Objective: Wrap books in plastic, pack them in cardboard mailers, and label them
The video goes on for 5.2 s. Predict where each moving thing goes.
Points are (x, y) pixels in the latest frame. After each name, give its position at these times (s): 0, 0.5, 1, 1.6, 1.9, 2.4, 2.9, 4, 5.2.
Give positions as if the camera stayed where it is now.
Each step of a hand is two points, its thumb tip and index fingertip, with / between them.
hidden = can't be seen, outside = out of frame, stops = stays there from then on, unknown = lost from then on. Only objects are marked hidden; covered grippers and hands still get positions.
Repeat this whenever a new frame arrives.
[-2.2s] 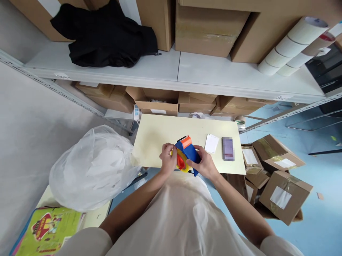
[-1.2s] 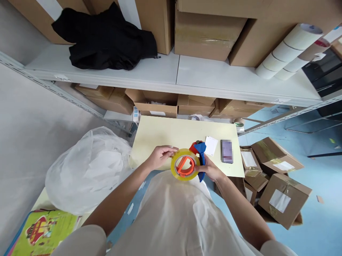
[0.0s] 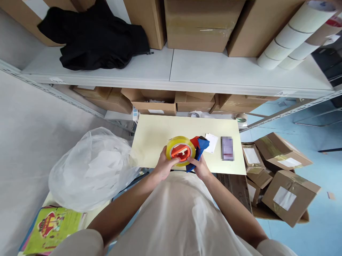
blue and orange tape dispenser with yellow tape roll: (184, 151) (186, 151) (184, 156) (179, 160) (181, 167) (180, 171) (178, 169) (178, 170) (199, 155)
left hand: (183, 159)/(177, 147) (176, 155)/(176, 143) (179, 162)/(176, 151) (174, 174)/(164, 160) (174, 190)/(174, 162) (180, 173)/(186, 157) (180, 172)/(186, 158) (179, 173)/(189, 161) (192, 141)/(198, 137)
right hand: (188, 157)/(190, 146) (217, 152)/(209, 138) (190, 143)/(192, 146) (218, 139)/(212, 143) (216, 144)/(211, 149) (211, 148)/(207, 153) (207, 144)/(209, 150) (205, 140)/(207, 147) (216, 163)/(209, 149)

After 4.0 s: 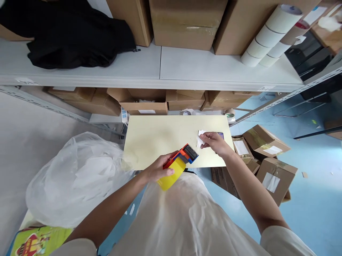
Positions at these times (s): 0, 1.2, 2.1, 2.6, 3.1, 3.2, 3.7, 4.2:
blue and orange tape dispenser with yellow tape roll: (176, 168) (195, 151) (232, 76) (224, 62) stops
left hand: (177, 171)/(185, 157) (188, 138)/(193, 134) (221, 98)/(215, 77) (217, 74)/(215, 60) (207, 93)/(205, 81) (195, 113)/(194, 105) (132, 210)/(134, 201) outside
right hand: (199, 135)/(201, 142) (212, 157)/(204, 144) (238, 88)/(236, 77) (222, 80)/(229, 64) (235, 87)/(249, 69) (231, 103)/(239, 90) (163, 174)/(160, 170) (103, 243)/(102, 245)

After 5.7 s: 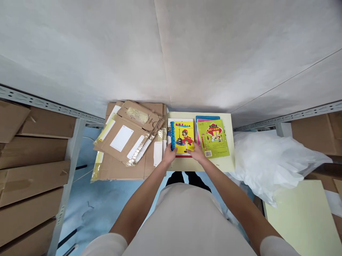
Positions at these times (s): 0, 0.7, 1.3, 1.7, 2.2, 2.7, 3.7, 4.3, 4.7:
yellow children's book with blue spine: (183, 137) (193, 158) outside outside outside outside outside outside outside
left hand: (178, 148)/(176, 144) (183, 174)/(183, 162) outside outside outside outside outside outside outside
right hand: (187, 151)/(191, 142) (209, 178)/(207, 172) outside outside outside outside outside outside outside

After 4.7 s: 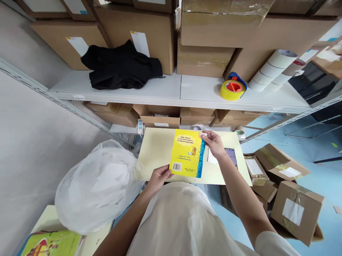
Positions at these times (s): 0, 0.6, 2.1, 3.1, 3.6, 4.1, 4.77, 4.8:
yellow children's book with blue spine: (188, 153) (190, 151) (189, 146) (153, 138) (152, 138) (154, 135) stops
left hand: (173, 171)/(174, 165) (174, 170)/(175, 164) (176, 154)/(176, 153) (146, 148)/(147, 144) (144, 148)/(146, 143) (156, 149)/(156, 145) (221, 108)/(215, 101) (224, 103)/(217, 97)
right hand: (202, 136)/(202, 133) (207, 134)/(204, 130) (203, 150)/(197, 143) (159, 142)/(160, 142) (162, 144)/(163, 142) (178, 155)/(179, 155) (246, 101)/(246, 99) (246, 97)/(246, 97)

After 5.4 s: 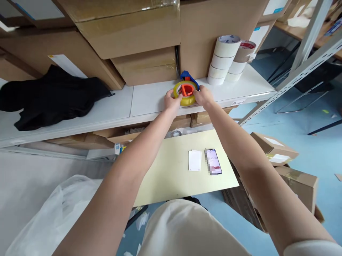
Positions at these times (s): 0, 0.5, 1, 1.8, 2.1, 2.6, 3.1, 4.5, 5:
blue and orange tape dispenser with yellow tape roll: (185, 90) (189, 89) (180, 154) (183, 172) (183, 171) stops
translucent white plastic wrapping sheet: hidden hidden hidden hidden hidden hidden hidden outside (74, 214)
right hand: (193, 91)/(194, 90) (199, 92)/(198, 89) (188, 160)/(189, 151) (188, 178)/(190, 171) (188, 178)/(192, 169) (189, 180)/(189, 170) (157, 189)/(155, 187) (22, 236)/(48, 227) (98, 212)/(106, 214)

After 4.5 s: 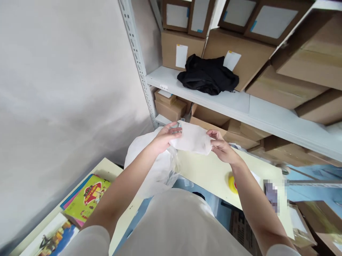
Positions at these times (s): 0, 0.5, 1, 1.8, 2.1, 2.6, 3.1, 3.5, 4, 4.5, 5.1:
yellow children's book with blue spine: (195, 140) (195, 140) (195, 140) (195, 140) (195, 140) (196, 140) (209, 152) (217, 177) (216, 176) (216, 175) (224, 166)
translucent white plastic wrapping sheet: (191, 138) (232, 155) (224, 170) (201, 165) (202, 165) (200, 165) (200, 165) (200, 165) (200, 165) (201, 165) (211, 158)
left hand: (180, 133)/(179, 125) (226, 174)/(236, 158) (203, 155)/(200, 154) (195, 174)/(196, 164) (194, 165)/(193, 156) (187, 143)/(188, 144) (197, 159)/(198, 155) (205, 183)/(206, 180) (206, 185)/(208, 172) (206, 185)/(207, 172) (224, 174)/(222, 170)
right hand: (209, 147)/(206, 151) (229, 165)/(225, 169) (240, 173)/(236, 170) (214, 184)/(215, 171) (212, 174)/(213, 165) (199, 146)/(200, 147) (215, 164)/(216, 162) (225, 192)/(224, 187) (223, 193)/(230, 189) (223, 186)/(225, 189) (219, 178)/(221, 176)

